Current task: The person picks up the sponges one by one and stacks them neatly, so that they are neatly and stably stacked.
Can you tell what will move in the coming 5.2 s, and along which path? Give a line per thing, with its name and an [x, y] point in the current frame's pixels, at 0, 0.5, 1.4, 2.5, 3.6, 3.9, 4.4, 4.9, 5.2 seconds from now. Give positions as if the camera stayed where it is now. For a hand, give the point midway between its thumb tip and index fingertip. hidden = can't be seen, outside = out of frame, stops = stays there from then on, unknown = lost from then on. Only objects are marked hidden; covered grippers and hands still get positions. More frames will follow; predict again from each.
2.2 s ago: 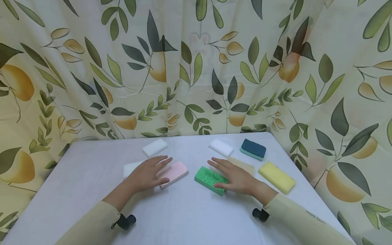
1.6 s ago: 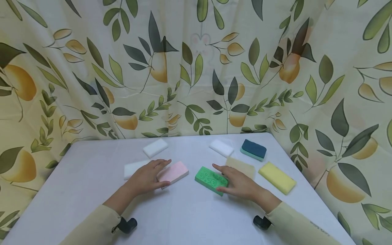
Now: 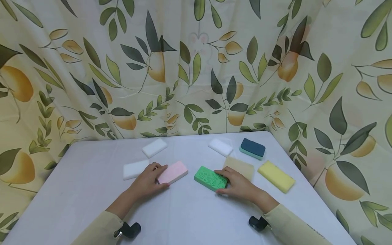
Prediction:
pink sponge: [173, 174] [172, 173] [172, 173] [172, 176] [182, 187] [184, 190] [188, 193] [191, 195] [192, 195]
left hand: [176, 175] [176, 175] [176, 176] [176, 179] [185, 189] [187, 191] [190, 194] [193, 195] [194, 196]

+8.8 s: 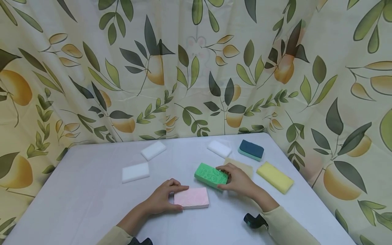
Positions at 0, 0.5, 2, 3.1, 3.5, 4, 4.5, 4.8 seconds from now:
green patterned sponge: [211, 176] [211, 176] [205, 182] [200, 188] [200, 189] [198, 190] stops
right hand: [223, 177] [224, 177] [217, 182] [213, 187] [211, 188] [209, 189] stops

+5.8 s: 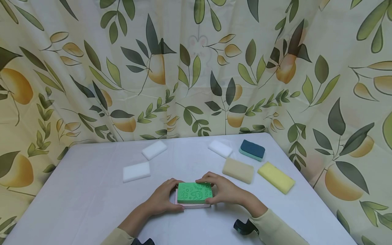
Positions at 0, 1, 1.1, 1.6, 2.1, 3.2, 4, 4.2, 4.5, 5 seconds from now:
right hand: [206, 191] [205, 192] [205, 192] [205, 192] [205, 192] [205, 193] [206, 193] [208, 192] [211, 191] [226, 176]

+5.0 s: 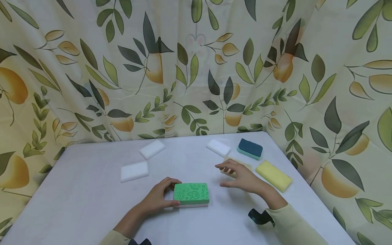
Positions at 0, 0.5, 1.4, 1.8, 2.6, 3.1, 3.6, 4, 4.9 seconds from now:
beige sponge: [238, 166] [238, 166] [236, 169] [236, 169] [235, 169] [237, 170] [235, 171] [231, 171] [221, 173]
right hand: [224, 175] [243, 164] [244, 166] [243, 167] [243, 167] [244, 168] [242, 168] [238, 169] [227, 172]

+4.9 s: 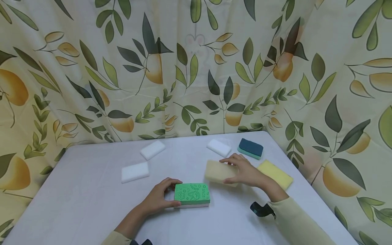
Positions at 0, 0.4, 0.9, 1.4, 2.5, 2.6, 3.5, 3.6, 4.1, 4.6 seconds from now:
green patterned sponge: [192, 193] [192, 194] [192, 194] [192, 196] [192, 202] stops
beige sponge: [222, 173] [216, 175] [210, 177] [204, 180] [192, 188] stops
right hand: [228, 172] [222, 173] [216, 177] [210, 179] [199, 187] stops

